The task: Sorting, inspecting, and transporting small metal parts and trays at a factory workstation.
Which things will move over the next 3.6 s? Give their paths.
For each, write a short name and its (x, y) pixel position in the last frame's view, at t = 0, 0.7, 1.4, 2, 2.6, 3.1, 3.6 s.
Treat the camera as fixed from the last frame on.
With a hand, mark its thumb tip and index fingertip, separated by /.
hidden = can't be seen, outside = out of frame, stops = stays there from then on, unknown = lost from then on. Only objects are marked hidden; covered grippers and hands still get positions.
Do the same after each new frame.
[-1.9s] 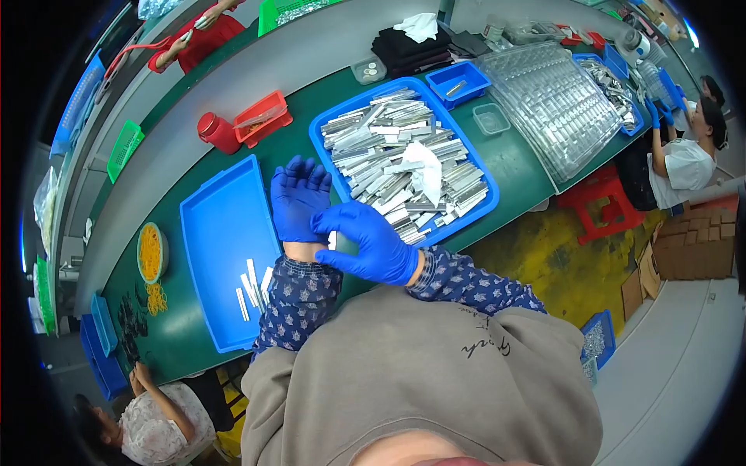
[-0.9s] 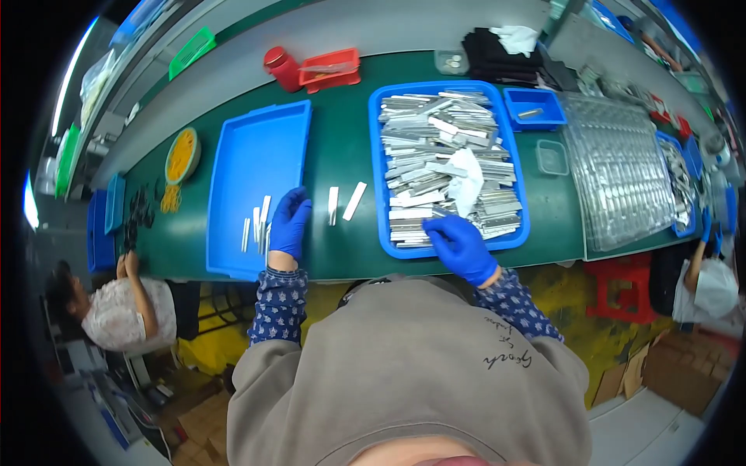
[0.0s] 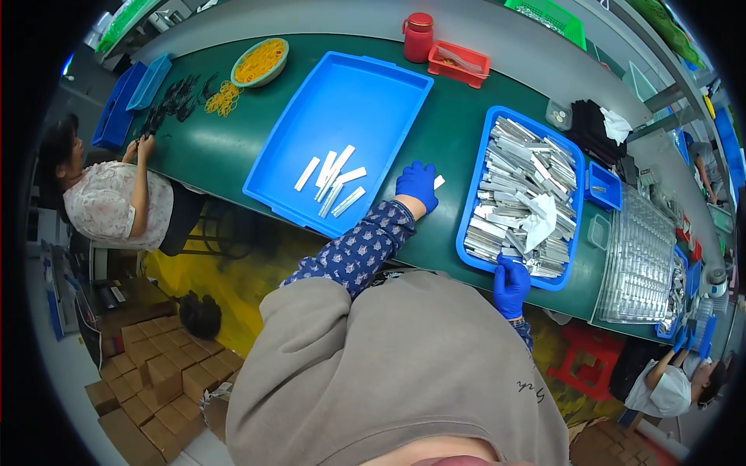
silver metal strip: (433, 191) (421, 191) (490, 192) (483, 200) (492, 225) (480, 213) (466, 202)
silver metal strip: (434, 185) (420, 170) (479, 177) (454, 204) (464, 217) (455, 207) (442, 199)
left hand: (429, 194)/(430, 172) (426, 179)/(426, 159) (445, 137)/(485, 151) (458, 183)/(466, 167) (472, 191)/(484, 185) (458, 183)/(471, 176) (444, 176)/(455, 169)

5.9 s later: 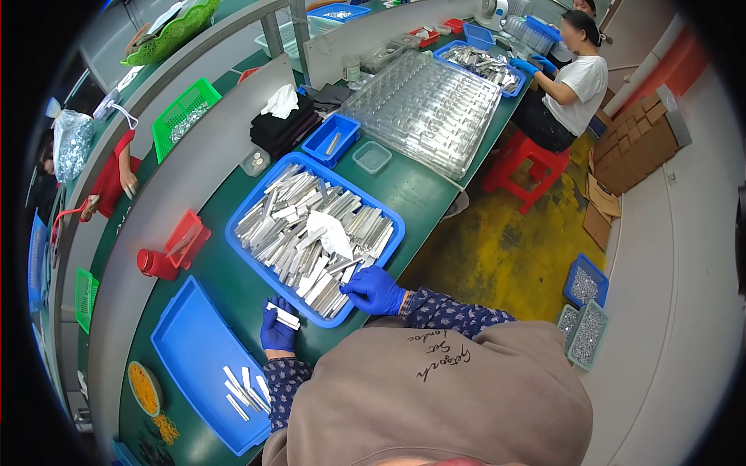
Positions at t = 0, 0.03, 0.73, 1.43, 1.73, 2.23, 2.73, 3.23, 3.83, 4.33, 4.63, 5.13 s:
silver metal strip: (283, 318) (283, 319) (278, 308) (292, 304) (289, 302) (354, 258) (490, 167) (547, 133) (539, 95) (530, 85) (526, 79) (520, 78)
silver metal strip: (284, 313) (284, 314) (277, 296) (293, 291) (304, 279) (402, 259) (518, 224) (574, 193) (557, 111) (547, 94) (541, 88) (535, 87)
left hand: (273, 310)/(268, 296) (272, 310)/(267, 297) (237, 305)/(257, 274) (280, 304)/(271, 272) (272, 305)/(271, 270) (347, 256)/(346, 230) (465, 147)/(490, 148) (531, 113)/(545, 120) (523, 79)/(537, 86) (515, 73)/(526, 76) (511, 68)/(523, 70) (503, 66)/(515, 69)
right hand: (353, 293)/(347, 291) (353, 294)/(347, 292) (355, 291)/(349, 288) (314, 300)/(314, 302) (325, 286)/(321, 292) (419, 276)/(408, 279) (527, 240)/(518, 240) (578, 206)/(578, 208) (564, 119)/(564, 120) (555, 101)/(555, 103) (549, 96)/(550, 98) (542, 94)/(546, 98)

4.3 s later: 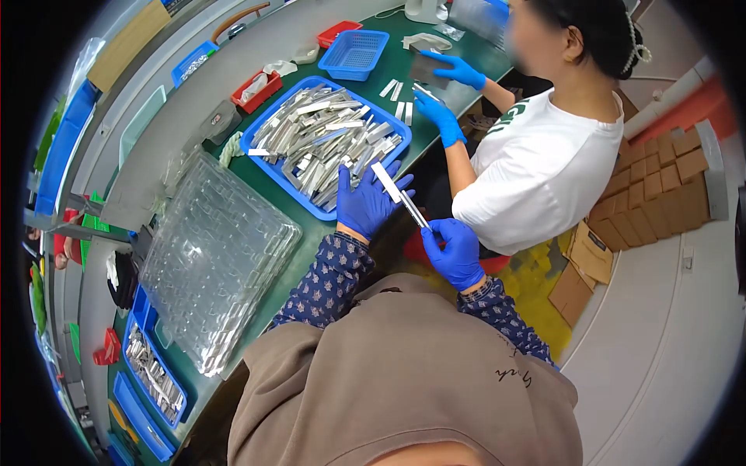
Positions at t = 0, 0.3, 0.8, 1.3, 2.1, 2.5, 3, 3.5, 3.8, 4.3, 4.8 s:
silver metal strip: (386, 182) (381, 167) (371, 164) (369, 165) (370, 168) (356, 184) (342, 266) (322, 351) (284, 413) (259, 461) (216, 446)
silver metal strip: (414, 211) (405, 194) (392, 191) (388, 191) (388, 188) (381, 203) (368, 264) (340, 342) (299, 399) (241, 429) (193, 385)
left hand: (343, 167)/(386, 157) (340, 152)/(382, 143) (332, 147)/(369, 139) (331, 148)/(370, 139) (331, 151)/(370, 141) (316, 171)/(353, 156) (301, 269)/(323, 240) (287, 369)/(294, 337) (261, 429)/(258, 405) outside/(242, 457) (207, 446)/(204, 438)
right hand: (428, 230)/(431, 231) (418, 214)/(423, 217) (402, 210)/(411, 217) (400, 210)/(408, 216) (404, 207)/(408, 210) (400, 219)/(403, 219) (392, 267)/(393, 265) (361, 337)/(362, 335) (313, 394)/(314, 392) (251, 427)/(254, 429) (202, 391)/(204, 393)

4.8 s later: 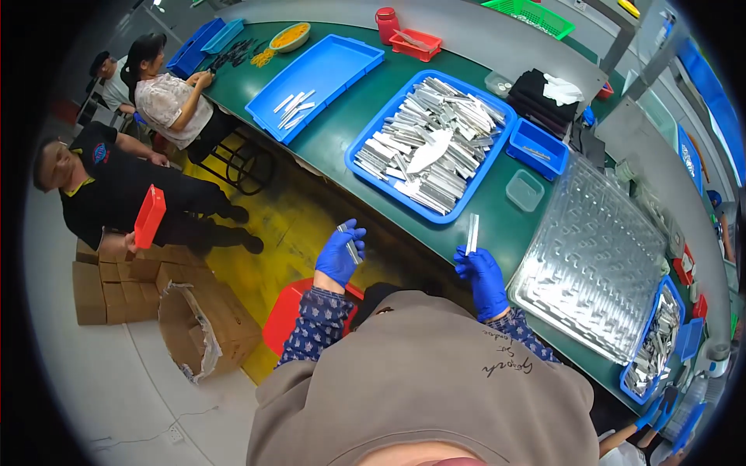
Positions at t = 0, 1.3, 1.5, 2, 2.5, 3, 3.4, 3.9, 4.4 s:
silver metal strip: (351, 245) (335, 179) (328, 184) (328, 213) (297, 241) (294, 222) (302, 209) (309, 189) (318, 183)
silver metal strip: (472, 235) (473, 210) (466, 217) (466, 89) (393, 84) (342, 118) (348, 108) (390, 125) (409, 136)
blue tray full of metal strips: (431, 143) (424, 161) (423, 165) (417, 167) stops
left hand: (346, 230)/(353, 219) (344, 181)/(345, 180) (338, 186)/(340, 183) (336, 215)/(339, 211) (304, 239)/(308, 235) (302, 215)/(305, 210) (303, 195)/(308, 190) (311, 176)/(315, 169) (323, 169)/(326, 166)
right hand: (472, 254)/(462, 251) (470, 229)/(466, 230) (466, 233)/(463, 234) (473, 103)/(479, 107) (404, 93)/(405, 99) (355, 118)/(361, 121) (364, 116)/(363, 117) (401, 134)/(401, 135) (421, 149)/(420, 150)

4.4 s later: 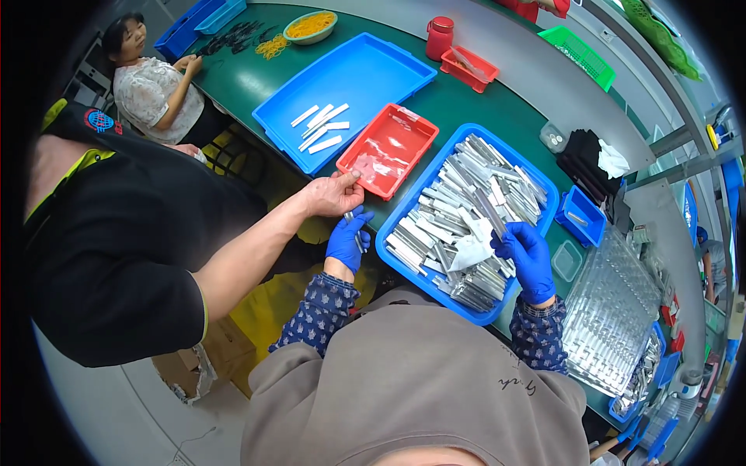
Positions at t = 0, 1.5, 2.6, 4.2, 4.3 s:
silver metal strip: (491, 214) (502, 232) (494, 226) (488, 224) (487, 226)
left hand: (363, 216)/(363, 209) (357, 213)/(359, 202) (343, 224)/(346, 214) (345, 233)/(341, 217) (345, 232)/(341, 217)
right hand: (505, 235)/(500, 233) (513, 256)/(509, 252) (510, 247)/(504, 248) (505, 244)/(499, 246) (504, 245)/(499, 247)

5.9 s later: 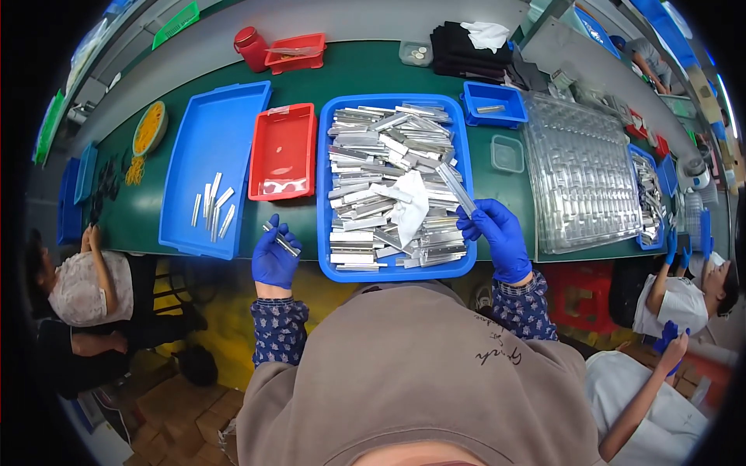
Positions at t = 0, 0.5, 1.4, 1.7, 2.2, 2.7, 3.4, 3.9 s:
silver metal strip: (281, 239) (314, 239) (421, 230) (427, 233) (395, 233) (370, 232) (369, 229) (377, 229)
silver metal strip: (457, 190) (443, 204) (445, 235) (448, 238) (416, 241) (395, 241) (392, 238) (397, 235)
left hand: (273, 231)/(278, 214) (297, 227)/(315, 205) (430, 218)/(434, 202) (437, 222)/(442, 206) (405, 223)/(413, 207) (383, 222)/(391, 208) (383, 222)/(391, 205) (385, 216)/(398, 203)
right hand: (477, 210)/(465, 210) (465, 225)/(453, 224) (456, 268)/(449, 265) (452, 276)/(449, 273) (412, 283)/(418, 279) (393, 280)/(390, 277) (390, 273)/(386, 272) (394, 270)/(390, 268)

